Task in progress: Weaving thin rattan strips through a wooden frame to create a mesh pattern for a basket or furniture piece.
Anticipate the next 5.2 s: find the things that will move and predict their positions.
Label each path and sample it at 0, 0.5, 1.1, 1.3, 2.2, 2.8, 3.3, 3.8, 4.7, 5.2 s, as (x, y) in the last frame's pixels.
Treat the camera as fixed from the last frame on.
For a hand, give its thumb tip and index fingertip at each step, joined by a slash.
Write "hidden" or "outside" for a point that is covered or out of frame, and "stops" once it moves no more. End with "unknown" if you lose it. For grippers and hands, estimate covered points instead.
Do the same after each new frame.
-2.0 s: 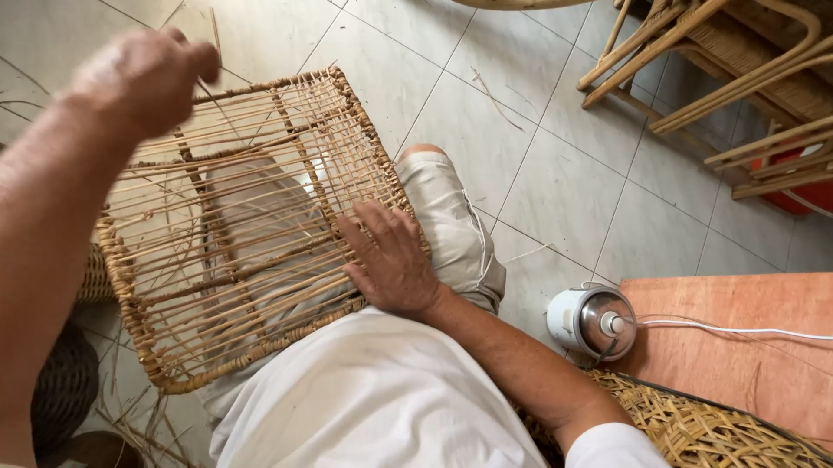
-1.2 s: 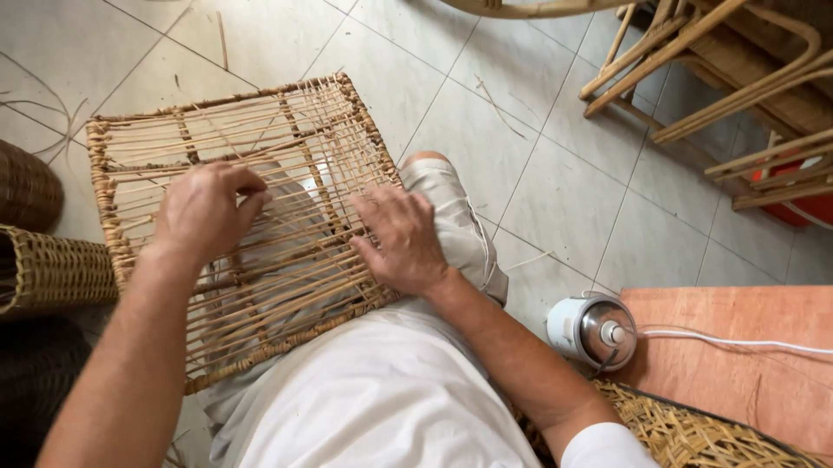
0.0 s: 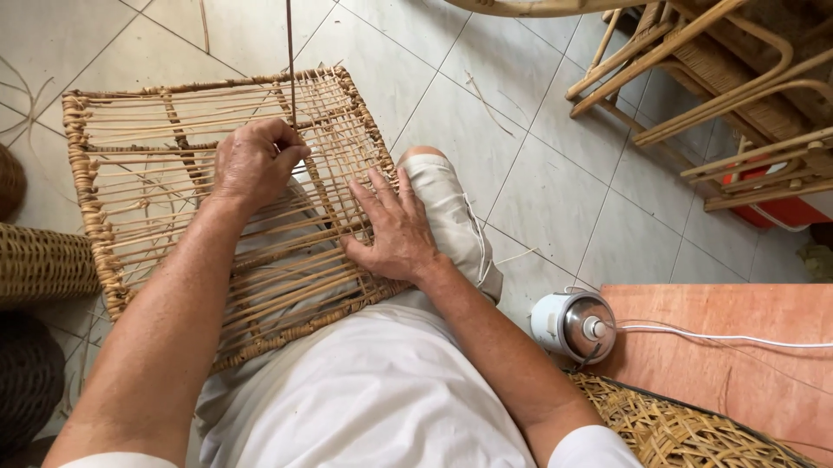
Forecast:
rectangular woven rattan frame: (232, 214) (230, 211) (238, 211) (234, 211) (253, 192) (234, 182) (237, 183) (235, 187) (249, 196) (253, 194)
thin rattan strip: (294, 117) (297, 118) (286, 111) (287, 116) (304, 129) (306, 141) (310, 144) (309, 148) (295, 124) (294, 113)
left hand: (302, 155)/(299, 150) (300, 156)/(298, 152) (302, 156)/(295, 152) (302, 154)/(295, 150) (287, 184)/(270, 155) (339, 250)/(343, 233) (343, 252)/(340, 226) (331, 225)/(333, 223) (336, 230)/(329, 211) (335, 226)/(323, 199)
right hand: (344, 245)/(353, 182) (342, 257)/(351, 184) (320, 214)/(360, 146) (327, 212)/(358, 150) (395, 178)/(394, 147) (405, 178)/(400, 144) (402, 179)/(398, 147) (401, 182)/(397, 151) (397, 185)/(393, 154) (394, 188)/(388, 150)

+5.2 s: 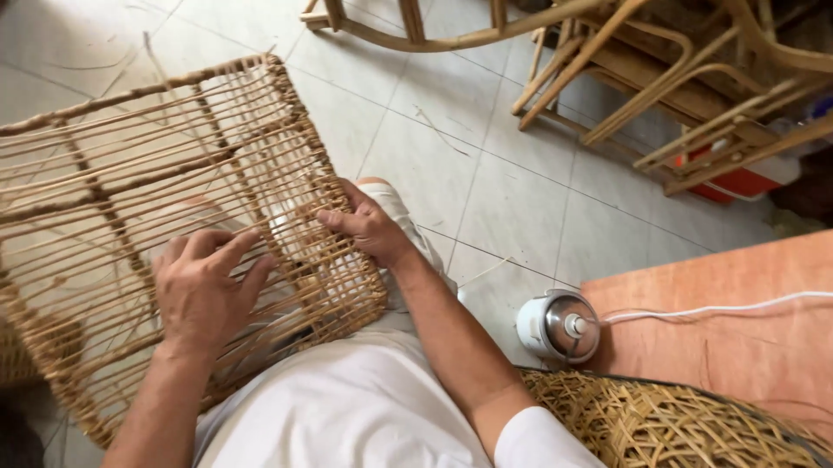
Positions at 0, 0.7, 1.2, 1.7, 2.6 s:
rectangular woven rattan frame: (182, 241) (217, 253) (222, 264) (203, 262) (207, 253)
thin rattan strip: (215, 162) (255, 187) (257, 201) (259, 188) (264, 172)
left hand: (272, 260)/(256, 236) (280, 260)/(276, 236) (287, 261)/(278, 238) (275, 255)/(272, 236) (261, 222)/(263, 212)
right hand: (321, 216)/(312, 183) (333, 221)/(334, 200) (324, 239)/(341, 194) (275, 254)/(311, 209) (287, 255)/(314, 202)

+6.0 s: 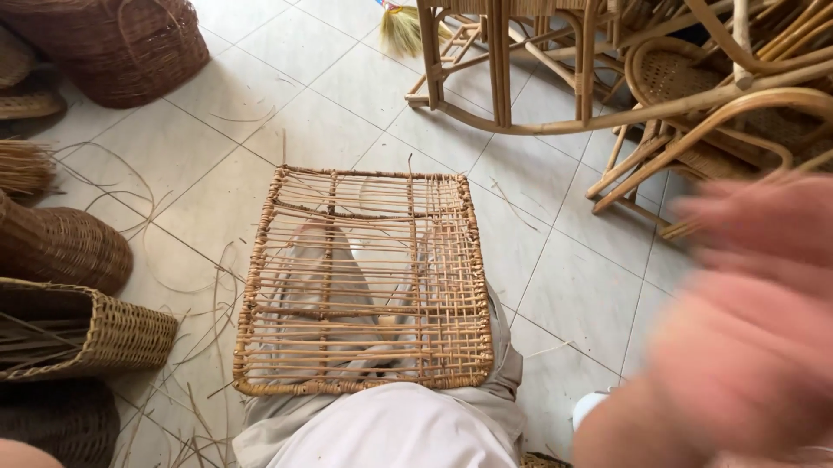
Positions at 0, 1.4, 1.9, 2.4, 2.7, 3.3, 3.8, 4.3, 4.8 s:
rectangular woven rattan frame: (367, 276) (367, 276) (367, 276) (367, 276) (372, 274) (362, 271) (349, 247) (356, 272) (352, 274)
thin rattan strip: (413, 227) (413, 227) (413, 227) (413, 227) (413, 227) (413, 227) (419, 200) (410, 221) (411, 221)
right hand: (814, 329)/(740, 229) (628, 187)/(615, 205) unknown

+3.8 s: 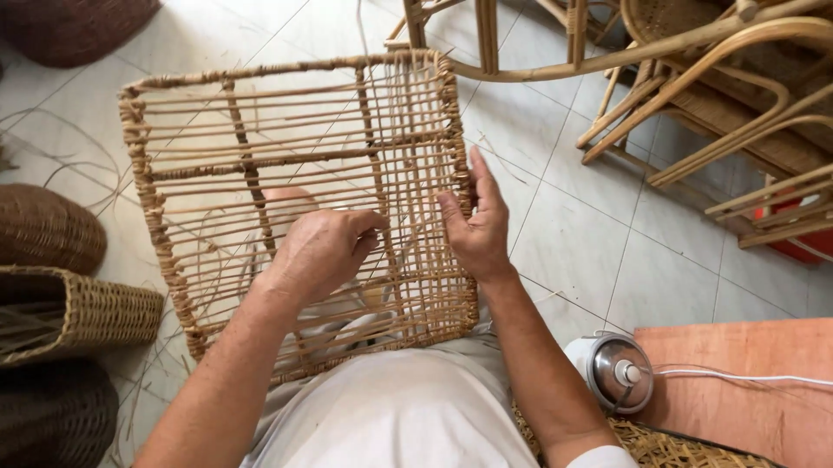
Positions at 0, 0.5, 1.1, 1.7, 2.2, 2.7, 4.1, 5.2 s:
rectangular woven rattan frame: (310, 208) (328, 235) (324, 238) (322, 230) (321, 232) (320, 230) (324, 234) (328, 246)
thin rattan strip: (380, 149) (379, 176) (381, 177) (379, 177) (379, 180) (381, 177) (374, 163) (383, 119)
left hand: (370, 244)/(376, 233) (373, 238)/(373, 223) (369, 216)/(371, 207) (370, 214)/(367, 214) (379, 214)/(374, 212) (375, 216)/(374, 213) (367, 183)/(384, 188) (346, 100)/(358, 100)
right hand: (439, 194)/(471, 143) (424, 198)/(435, 163) (408, 210)/(397, 205) (413, 201)/(399, 193) (414, 200)/(399, 193) (412, 201)/(398, 194) (391, 214)/(391, 210) (390, 216)/(387, 193)

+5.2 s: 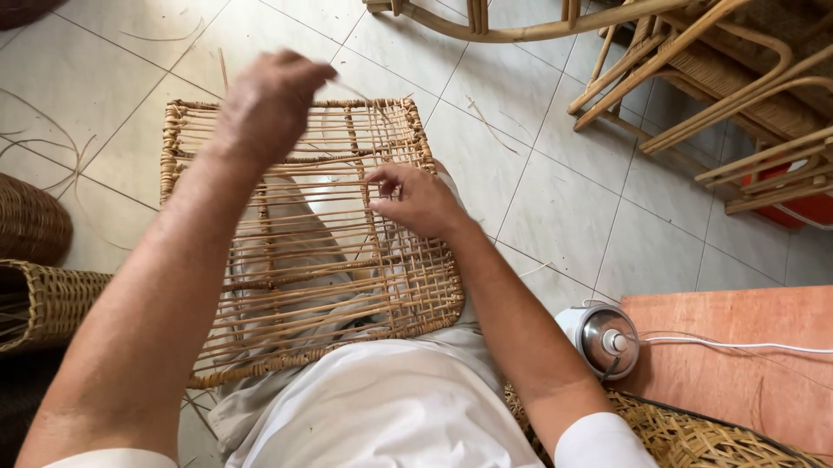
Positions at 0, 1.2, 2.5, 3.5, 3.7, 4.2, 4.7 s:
rectangular woven rattan frame: (310, 238) (307, 224) stops
thin rattan strip: (362, 101) (373, 171) (375, 195) (357, 199) (357, 195) (361, 188) (364, 195)
left hand: (316, 74)/(330, 73) (339, 186)/(330, 187) (352, 188)/(346, 187) (345, 187)/(349, 179) (348, 176)/(354, 164) (342, 175)/(347, 171) (349, 183)/(348, 176)
right hand: (375, 203)/(371, 177) (414, 192)/(409, 193) (397, 202)/(392, 205) (369, 218)/(379, 221) (366, 220)/(369, 208) (377, 219)/(373, 206) (381, 221)/(377, 216)

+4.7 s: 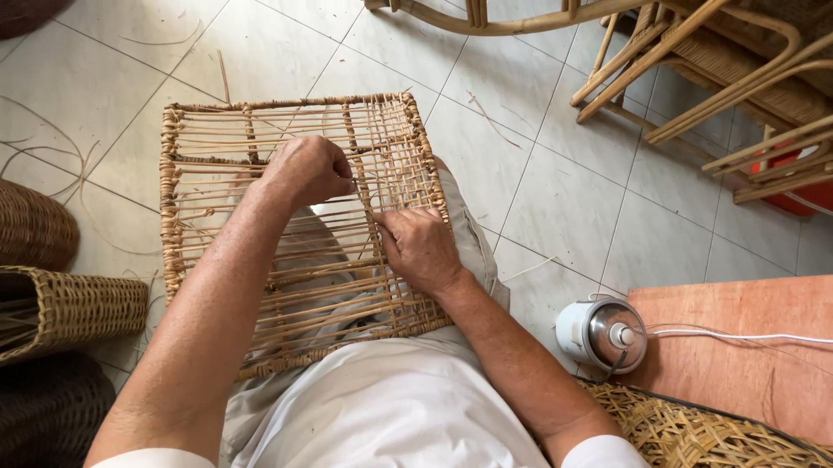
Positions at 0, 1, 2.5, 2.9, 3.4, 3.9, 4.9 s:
rectangular woven rattan frame: (306, 231) (308, 228) (302, 236) (304, 239) (302, 240) (303, 240) (305, 251)
thin rattan strip: (363, 202) (365, 202) (356, 196) (356, 197) (356, 197) (355, 197) (339, 171)
left hand: (348, 190)/(346, 183) (349, 186)/(348, 181) (344, 173)/(341, 173) (342, 167)/(339, 170) (339, 157)/(340, 156) (340, 160)/(337, 155) (327, 116)/(326, 125)
right hand: (381, 228)/(376, 222) (379, 232)/(375, 224) (370, 225)/(363, 215) (373, 226)/(365, 222) (380, 235)/(367, 219) (379, 236)/(368, 223) (385, 231)/(378, 201)

